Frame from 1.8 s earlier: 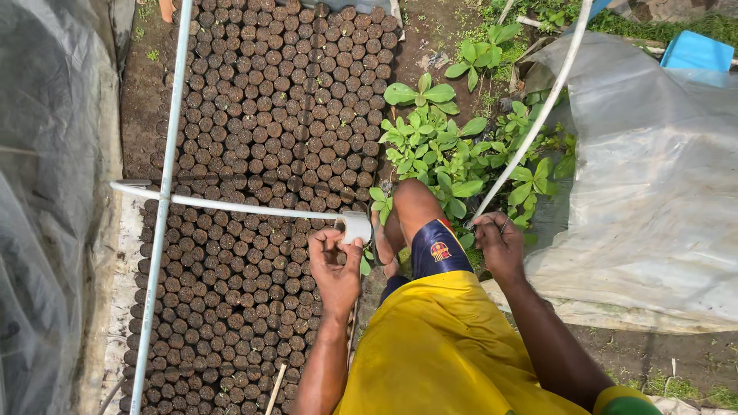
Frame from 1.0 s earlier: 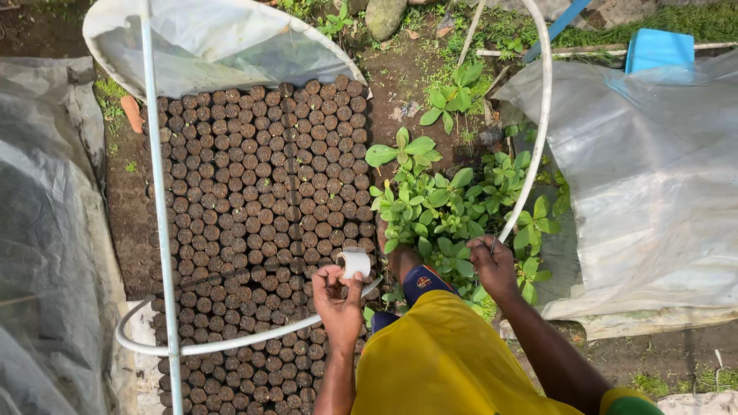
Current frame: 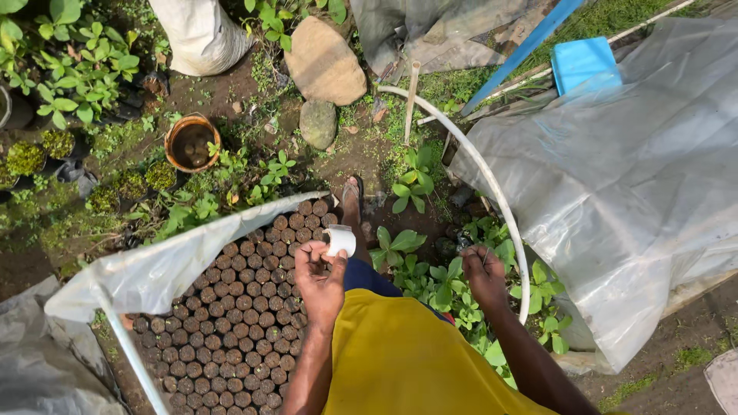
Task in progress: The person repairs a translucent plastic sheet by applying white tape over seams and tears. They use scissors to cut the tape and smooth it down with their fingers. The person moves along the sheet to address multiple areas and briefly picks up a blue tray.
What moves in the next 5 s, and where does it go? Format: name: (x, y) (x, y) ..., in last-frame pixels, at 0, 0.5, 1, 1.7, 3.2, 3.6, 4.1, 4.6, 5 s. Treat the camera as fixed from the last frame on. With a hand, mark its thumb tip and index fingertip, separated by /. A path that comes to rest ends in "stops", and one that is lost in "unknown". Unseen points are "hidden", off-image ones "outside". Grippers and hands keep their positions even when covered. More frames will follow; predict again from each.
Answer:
white tape roll: (339, 242) (322, 23) outside outside outside outside outside outside outside
red-handled scissors: (474, 254) (449, 104) (454, 12) outside outside outside (561, 47) (558, 65) (589, 13)
blue plastic tray: (586, 69) (586, 69) (586, 69) (586, 69) (586, 69) (586, 69) (586, 69) (587, 66) (610, 30)
left hand: (343, 255)/(325, 246) (321, 38)/(307, 21) outside outside outside outside outside outside outside
right hand: (469, 252)/(461, 256) (445, 97)/(437, 101) (453, 5)/(443, 11) outside outside outside (573, 55)/(566, 58) (568, 75)/(561, 76) (602, 32)/(587, 37)

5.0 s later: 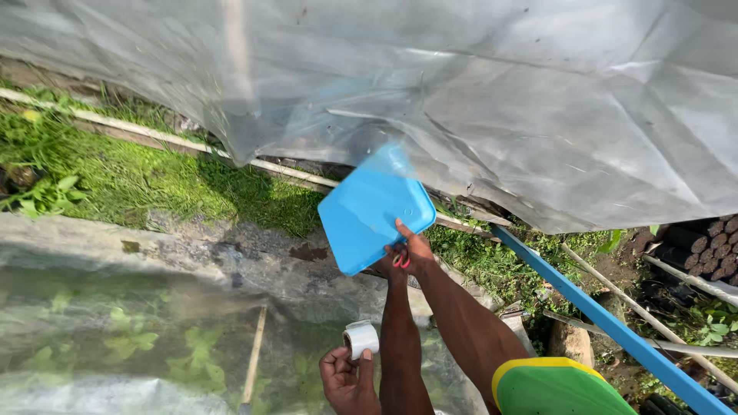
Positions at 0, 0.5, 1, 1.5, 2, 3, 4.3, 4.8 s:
white tape roll: (361, 339) outside outside outside outside outside outside outside
red-handled scissors: (401, 259) outside hidden hidden hidden hidden outside outside
blue plastic tray: (376, 211) (562, 348) outside outside outside outside outside outside
left hand: (366, 352)/(345, 347) outside outside outside outside outside outside outside
right hand: (398, 222)/(400, 223) (558, 399)/(543, 389) outside outside outside outside outside outside

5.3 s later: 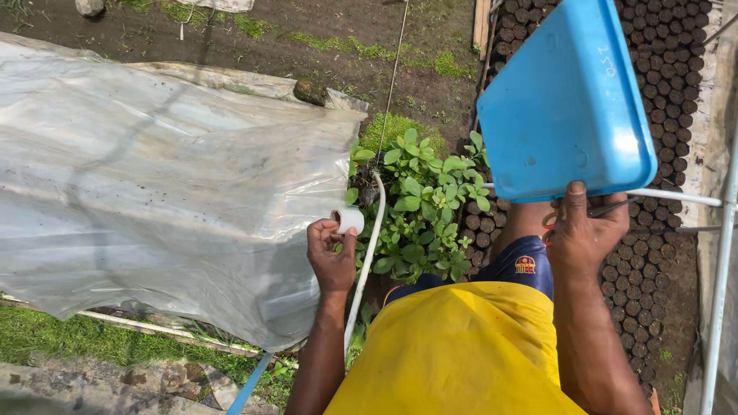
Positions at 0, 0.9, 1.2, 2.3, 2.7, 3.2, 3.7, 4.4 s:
white tape roll: (348, 220) (376, 71) outside outside outside outside outside outside
red-handled scissors: (582, 216) outside outside outside outside outside outside outside
blue plastic tray: (565, 104) outside outside outside outside outside outside outside
left hand: (353, 230)/(335, 224) (387, 75)/(372, 77) outside outside outside outside outside outside
right hand: (575, 184)/(587, 184) outside outside outside outside outside outside outside

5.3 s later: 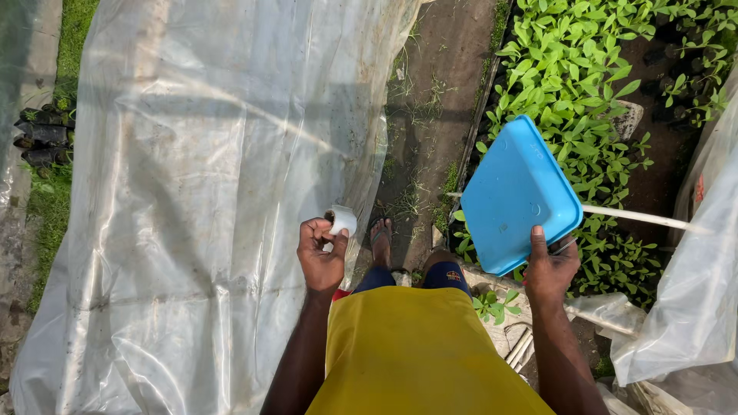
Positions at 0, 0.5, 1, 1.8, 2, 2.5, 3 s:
white tape roll: (340, 220) (370, 115) outside outside outside outside outside
red-handled scissors: (556, 249) (593, 105) outside outside outside outside hidden
blue plastic tray: (520, 196) (553, 67) outside outside outside outside hidden
left hand: (346, 233)/(330, 225) (376, 124)/(361, 118) outside outside outside outside outside
right hand: (536, 230)/(542, 230) (573, 87)/(575, 91) outside outside outside outside unknown

